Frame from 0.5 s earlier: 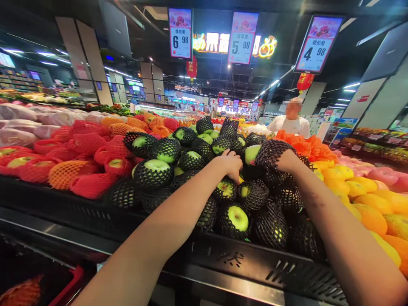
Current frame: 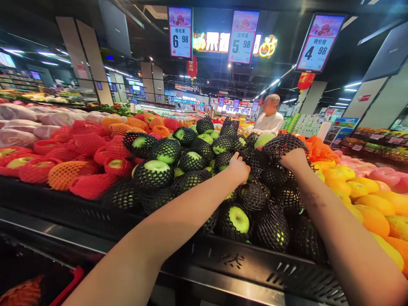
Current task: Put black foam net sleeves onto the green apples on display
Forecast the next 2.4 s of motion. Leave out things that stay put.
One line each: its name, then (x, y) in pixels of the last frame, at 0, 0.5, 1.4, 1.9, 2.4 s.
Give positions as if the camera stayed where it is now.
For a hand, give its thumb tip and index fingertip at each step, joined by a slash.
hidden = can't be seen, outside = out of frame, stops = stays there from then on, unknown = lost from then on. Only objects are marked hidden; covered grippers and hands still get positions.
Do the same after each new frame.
bare green apple: hidden (248, 177) (256, 155) (232, 126) (242, 130)
green apple in black net sleeve: (267, 147) (282, 136) (280, 129) (265, 137) (270, 138)
bunch of black foam net sleeves: (287, 148) (301, 140) (294, 147) (286, 146) (290, 146)
left hand: (238, 181)/(242, 177) (238, 186)/(240, 174) (261, 160)/(253, 149) (221, 110)/(237, 116) (225, 114)/(244, 119)

